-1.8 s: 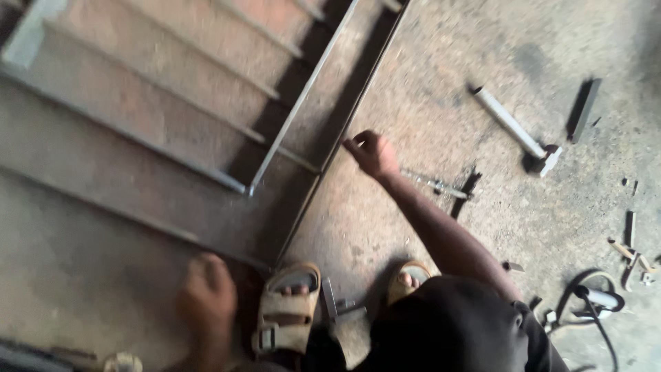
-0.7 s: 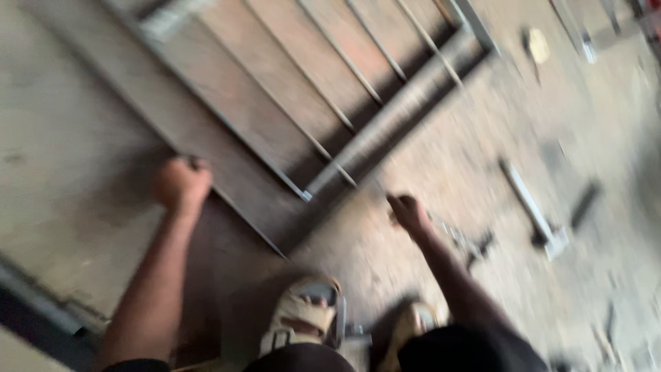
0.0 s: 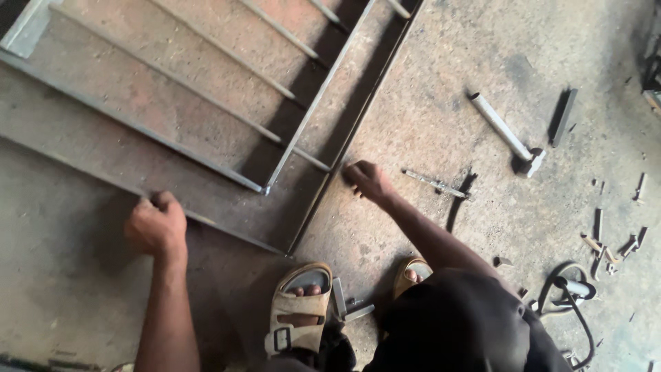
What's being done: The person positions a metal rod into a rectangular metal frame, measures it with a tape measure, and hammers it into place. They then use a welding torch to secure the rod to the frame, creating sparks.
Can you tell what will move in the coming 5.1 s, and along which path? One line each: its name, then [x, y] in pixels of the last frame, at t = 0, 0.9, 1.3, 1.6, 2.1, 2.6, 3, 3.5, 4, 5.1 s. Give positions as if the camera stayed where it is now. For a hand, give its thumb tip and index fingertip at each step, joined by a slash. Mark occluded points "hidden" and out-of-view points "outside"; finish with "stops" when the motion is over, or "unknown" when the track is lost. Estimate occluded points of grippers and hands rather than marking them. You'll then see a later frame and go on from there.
large open rectangular steel frame: [238, 114] [216, 89] [188, 86] [167, 24] outside outside outside outside hidden hidden
left hand: [160, 195]/[155, 207] [174, 198]/[170, 212] [78, 225]/[66, 239] [101, 233]/[49, 249] [128, 233]/[76, 243] [102, 164]/[59, 177] [112, 147]/[55, 170] [130, 168]/[76, 187] [108, 149]/[49, 168] [94, 98]/[68, 74]
right hand: [347, 164]/[348, 177] [345, 162]/[348, 168] [344, 144]/[343, 154] [283, 83]/[280, 90] [261, 5]/[262, 16] [271, 17]/[274, 24] outside outside outside [560, 280]/[582, 270]

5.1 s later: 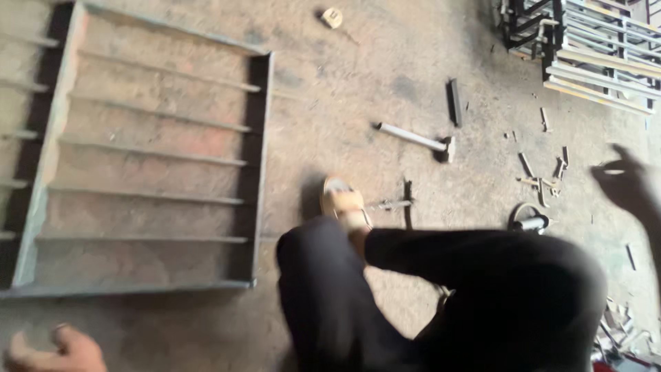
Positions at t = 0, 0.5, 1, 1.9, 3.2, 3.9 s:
welding ground cable with metal strip: [390, 205] [390, 205] [433, 131] [316, 238] stops
blue and cream tape measure: [332, 18] [332, 18] [332, 18] [332, 18] hidden [338, 134]
left hand: [82, 332]/[47, 332] [206, 300]/[171, 301] [228, 296]/[187, 299] [235, 317]/[198, 322] [315, 246]/[281, 245] [226, 182]/[193, 174]
right hand: [541, 176]/[549, 156] [413, 174]/[409, 157] [426, 145]/[425, 146] [326, 188]/[323, 175] [337, 113]/[334, 98] [327, 142]/[331, 132]

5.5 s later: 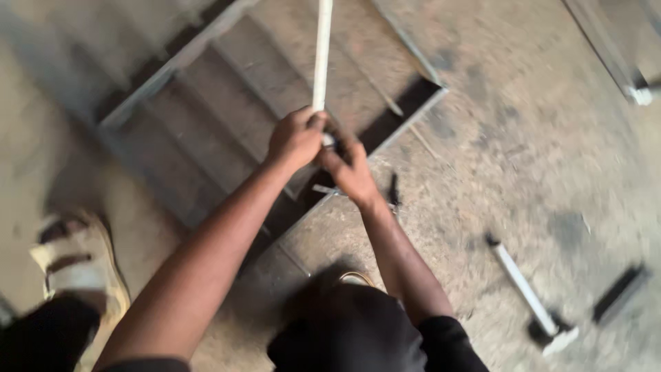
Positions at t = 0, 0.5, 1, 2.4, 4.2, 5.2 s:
blue and cream tape measure: [327, 137] [386, 171] [446, 156] hidden [395, 181] [357, 147]
black welding electrode holder: hidden [622, 362] [622, 362] [528, 313] [447, 316] [438, 299]
left hand: [320, 117]/[319, 118] [346, 137]/[346, 147] [422, 141]/[414, 148] [237, 35]/[232, 44] [325, 165]/[323, 171] [307, 195]/[300, 212]
right hand: [321, 148]/[318, 124] [472, 265]/[485, 258] [513, 363]/[534, 368] [509, 330]/[551, 329] [431, 311]/[454, 335] [346, 203]/[344, 195]

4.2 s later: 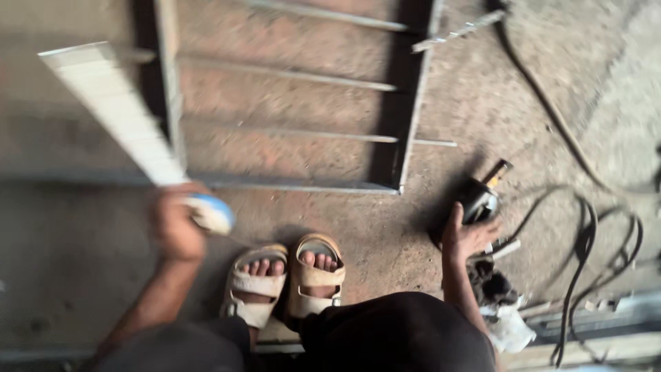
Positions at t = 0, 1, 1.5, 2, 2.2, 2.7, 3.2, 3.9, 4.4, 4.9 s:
blue and cream tape measure: [207, 213] [177, 272] [121, 211] [48, 127] [63, 117] [67, 108] [71, 107] [82, 113] [57, 92] [70, 108]
black welding electrode holder: [477, 202] [437, 203] stops
flat steel crossbar: [168, 72] [168, 72] [168, 72] [168, 72] [168, 72] [168, 72] [168, 72] [163, 35] [177, 29] outside
left hand: [183, 202]/[195, 200] [185, 244]/[193, 258] [129, 202]/[143, 202] [64, 119]/[57, 116] [76, 113]/[72, 110] [88, 103]/[78, 101] [88, 96]/[85, 99] [59, 71]/[72, 97] [60, 68]/[69, 89] [77, 91]/[77, 109]
right hand: [458, 202]/[502, 211] [210, 239]/[226, 211] [161, 209]/[177, 194] [241, 126]/[260, 96] [237, 129]/[248, 105] [250, 120]/[250, 105] [216, 113]/[228, 96] outside/[198, 22] [170, 1]/[192, 23] outside

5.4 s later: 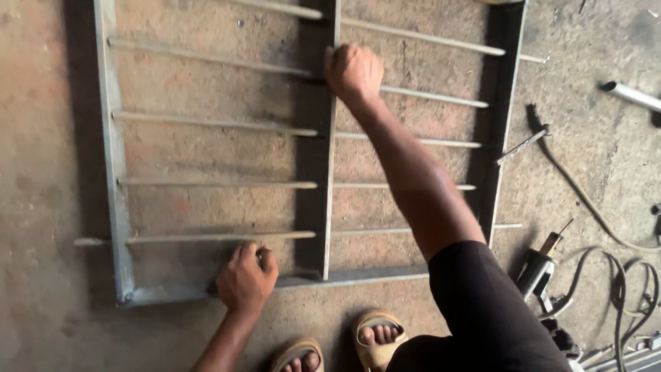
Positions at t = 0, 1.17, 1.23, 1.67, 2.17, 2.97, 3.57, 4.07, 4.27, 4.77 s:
blue and cream tape measure: [260, 258] [247, 234] [246, 229] [237, 226] [240, 225] hidden hidden [329, 264] [329, 268] [397, 237]
flat steel crossbar: [332, 119] [327, 203] [327, 203] [327, 203] [327, 203] [317, 113] [326, 139] [343, 178] stops
left hand: [267, 245]/[258, 249] [263, 237]/[256, 240] [262, 238]/[257, 240] [260, 247]/[256, 247] [266, 244]/[261, 242] [315, 252]/[292, 256] [327, 252]/[310, 251] [337, 268]/[337, 249] [334, 270]/[333, 257] [317, 273]/[321, 278]
right hand: [329, 45]/[340, 65] [419, 144]/[416, 155] [423, 155]/[420, 167] [381, 277]/[397, 259] [385, 281]/[396, 274] [395, 279]/[408, 248] [395, 275]/[412, 252] [354, 297]/[348, 259] [347, 300]/[339, 276] [387, 271]/[388, 260]

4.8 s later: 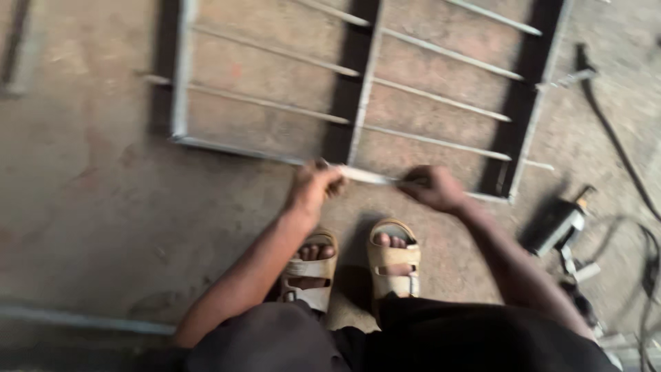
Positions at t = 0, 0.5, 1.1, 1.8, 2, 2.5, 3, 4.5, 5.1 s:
blue and cream tape measure: [415, 183] [476, 174] [468, 173] [479, 179] [467, 176] [466, 176] [460, 168] stops
black welding electrode holder: [556, 227] [556, 227] [556, 227] [556, 227] [556, 227] [556, 227] [549, 217] [592, 288] [637, 266]
left hand: [335, 172]/[338, 178] [244, 148]/[249, 151] [257, 148]/[264, 155] [335, 158]/[328, 157] [341, 134]/[334, 131] [355, 61]/[337, 26] [351, 58]/[329, 27] [618, 3]/outside [534, 166]/[555, 147]
right hand: [401, 188]/[403, 183] [458, 176]/[466, 177] [452, 172]/[461, 173] [462, 175]/[469, 176] [450, 177]/[463, 175] [464, 164]/[476, 164] [557, 216]/[566, 229] [577, 281]/[591, 296] [650, 116]/outside

